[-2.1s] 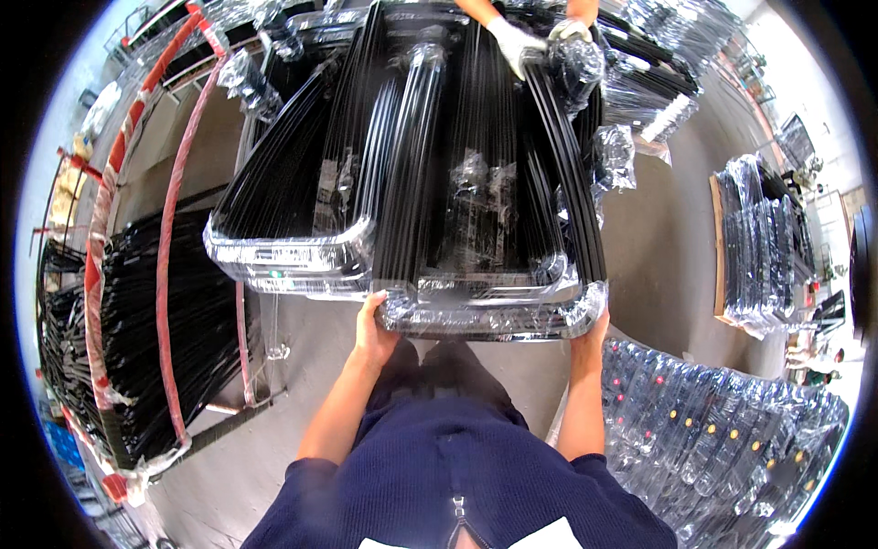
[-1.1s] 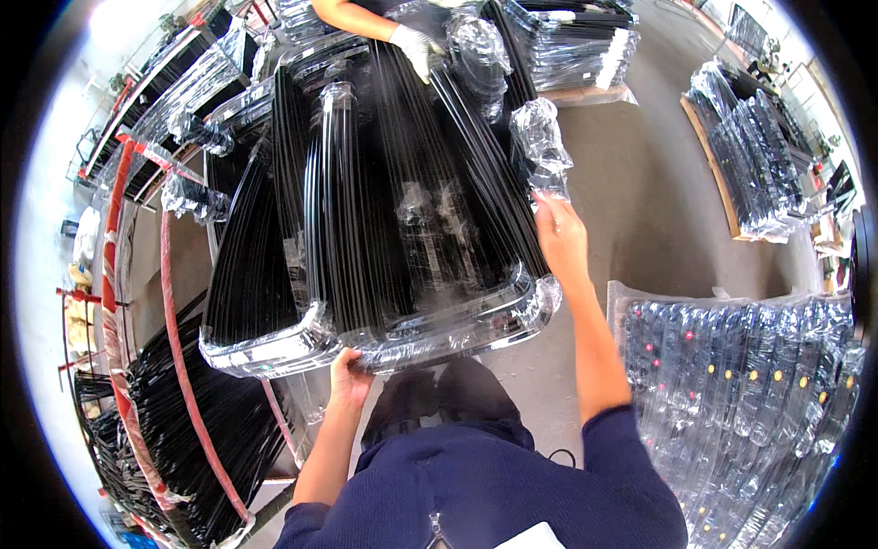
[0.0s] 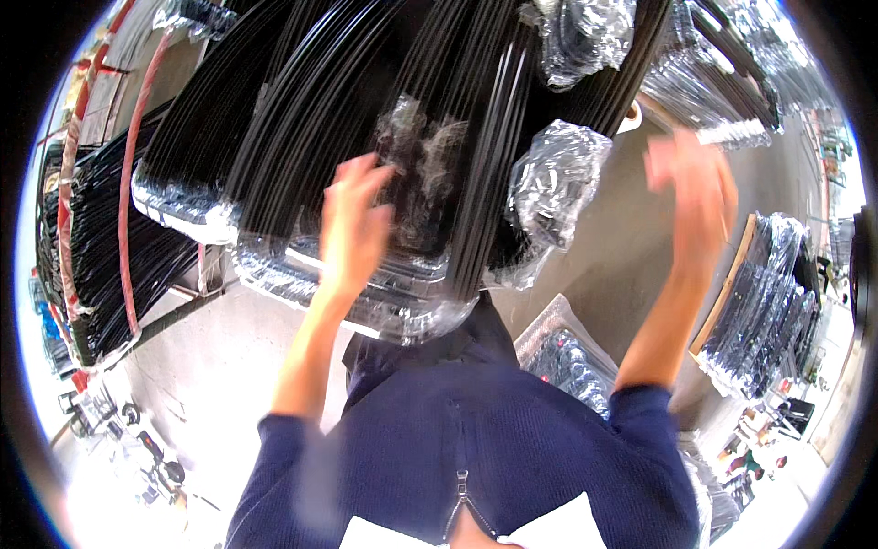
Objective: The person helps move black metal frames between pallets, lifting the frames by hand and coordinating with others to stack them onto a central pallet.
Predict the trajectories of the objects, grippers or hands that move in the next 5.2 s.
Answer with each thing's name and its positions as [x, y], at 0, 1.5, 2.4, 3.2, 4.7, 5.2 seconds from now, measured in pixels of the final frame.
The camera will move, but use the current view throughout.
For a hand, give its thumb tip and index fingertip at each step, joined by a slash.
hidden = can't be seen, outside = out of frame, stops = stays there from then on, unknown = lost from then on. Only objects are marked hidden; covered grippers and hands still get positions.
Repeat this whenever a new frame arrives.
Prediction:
bundle of black U-shaped metal frames: [357, 291] [367, 249] stops
left hand: [381, 211]/[389, 169] [303, 221]/[294, 199] [347, 277]/[358, 277] [496, 354]/[501, 346] [433, 358]/[434, 341] [308, 380]/[310, 364]
right hand: [701, 153]/[666, 150] [519, 265]/[510, 253] [466, 275]/[440, 255] [547, 372]/[540, 363] [455, 329]/[439, 332] [337, 358]/[331, 358]

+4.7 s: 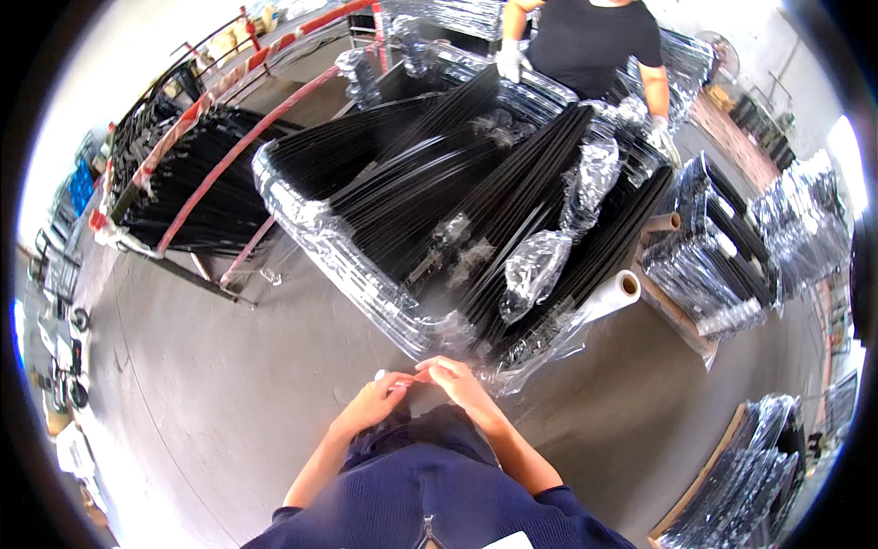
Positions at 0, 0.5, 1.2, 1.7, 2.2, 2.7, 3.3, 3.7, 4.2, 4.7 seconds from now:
left hand: [404, 387]/[410, 379] [291, 364]/[300, 355] [228, 326]/[236, 322] [211, 277]/[217, 272] [248, 196]/[256, 193] [293, 175]/[299, 171] [307, 189]/[317, 192] [324, 234]/[334, 239] [367, 248]/[381, 239] [368, 256]/[371, 251]
right hand: [432, 368]/[418, 368] [330, 351]/[324, 353] [286, 269]/[284, 273] [279, 195]/[287, 185] [277, 209]/[281, 179] [282, 200]/[281, 176] [263, 294]/[275, 287] [267, 373]/[281, 372] [273, 387]/[290, 382] [102, 243]/[100, 220]

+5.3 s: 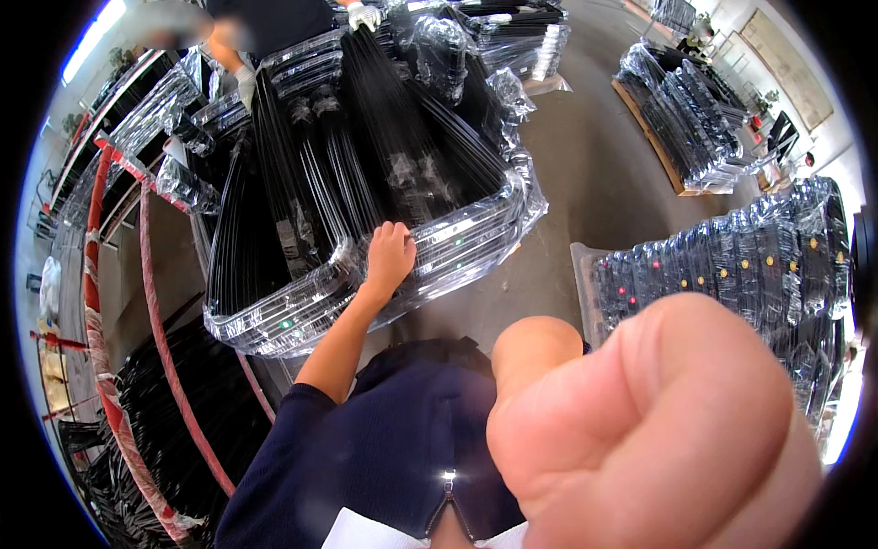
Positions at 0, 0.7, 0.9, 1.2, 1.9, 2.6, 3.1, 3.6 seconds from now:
left hand: [406, 240]/[401, 236] [391, 228]/[394, 227] stops
right hand: [546, 495]/[525, 497] [409, 237]/[415, 217] [411, 242]/[414, 225] [411, 242]/[414, 226] [409, 240]/[412, 226] stops

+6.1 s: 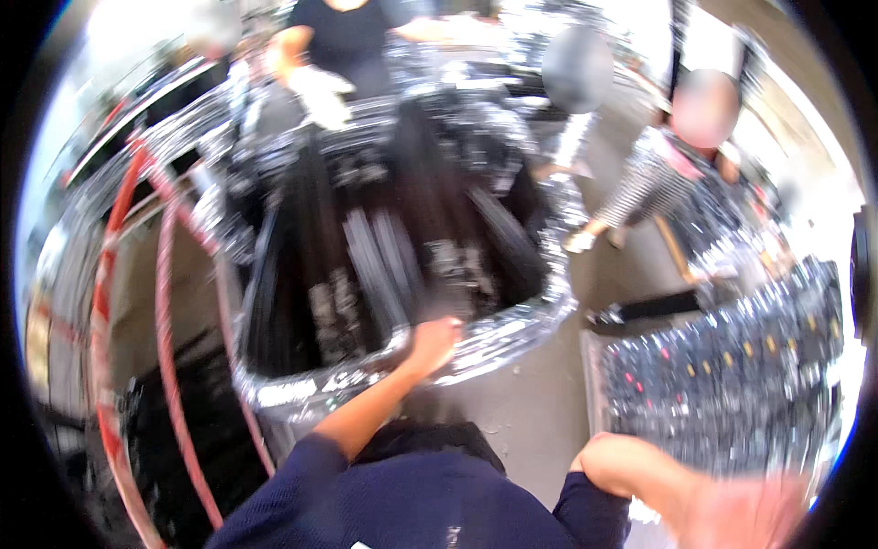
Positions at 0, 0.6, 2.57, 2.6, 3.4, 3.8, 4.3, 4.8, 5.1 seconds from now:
bundle of black U-shaped metal frames: hidden [729, 201] [318, 423] [317, 420] [310, 364] [305, 365] [305, 366] [316, 365] [299, 372]
left hand: [455, 334]/[454, 331] [680, 219]/[672, 198] [207, 381]/[224, 355] [211, 382]/[227, 357] [202, 371]/[223, 349] [203, 375]/[209, 355] [272, 373]/[264, 350] [269, 364]/[273, 351] [340, 353]/[352, 334]

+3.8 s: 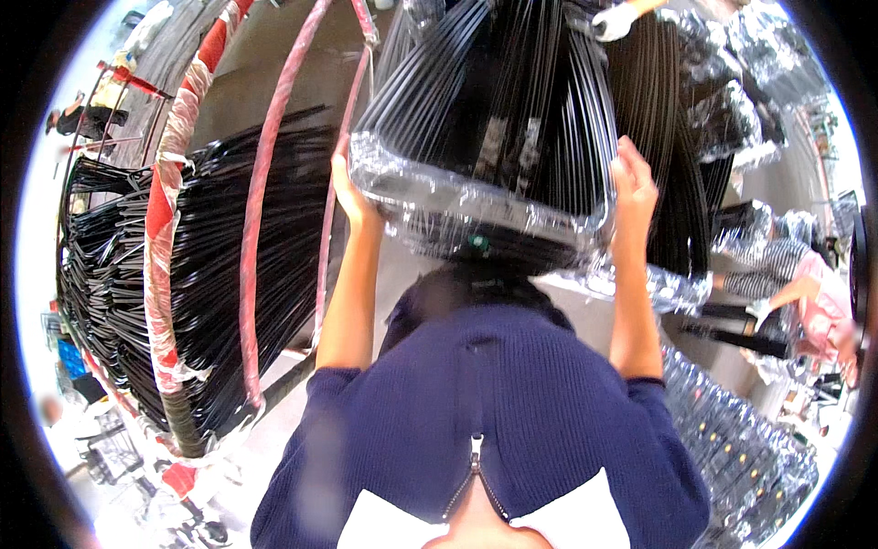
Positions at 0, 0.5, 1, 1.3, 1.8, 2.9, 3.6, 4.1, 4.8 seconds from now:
bundle of black U-shaped metal frames: [480, 203] [500, 210] [505, 213] [489, 216] stops
bundle of black U-shaped metal frames: [730, 338] [730, 338] [730, 338] [730, 338] [730, 338] [782, 288] [619, 266] [586, 326] [569, 334]
left hand: [333, 157]/[347, 136] [458, 199]/[460, 169] [454, 186]/[465, 173] [591, 239]/[610, 226] [754, 369]/[770, 365] [836, 324]/[834, 324] [691, 203]/[718, 199] [623, 270]/[635, 253] [585, 301]/[600, 290]
right hand: [618, 163]/[622, 146] [599, 231]/[600, 204] [579, 218]/[578, 207] [577, 230]/[579, 205] [731, 391]/[733, 379] [749, 357]/[736, 338] [765, 325]/[765, 309] [703, 353]/[703, 349] [690, 353]/[688, 353]

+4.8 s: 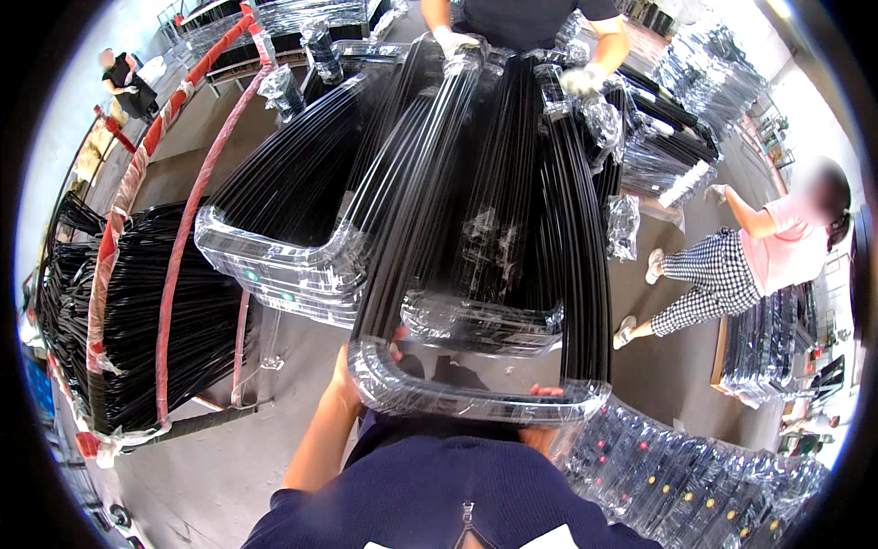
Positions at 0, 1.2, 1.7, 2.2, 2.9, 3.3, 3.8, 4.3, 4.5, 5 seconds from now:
bundle of black U-shaped metal frames: [477, 401] [468, 389] [481, 319] [484, 320] [482, 326] [479, 320] [477, 314] [485, 297] stops
left hand: [368, 333]/[391, 324] [349, 349]/[376, 338] [393, 334]/[405, 327] [403, 325]/[404, 320] [403, 341]/[395, 337] [399, 342]/[390, 340] [415, 337]/[434, 316] [414, 279]/[434, 267] [452, 275]/[456, 268] [446, 274]/[445, 277]
right hand: [568, 396]/[560, 396] [550, 392]/[544, 387] [558, 383]/[541, 372] [575, 345]/[591, 330] [590, 349]/[586, 336] [593, 340]/[593, 328] [583, 345]/[577, 334] [584, 317]/[609, 293] [516, 296]/[516, 287] [506, 292]/[508, 297]

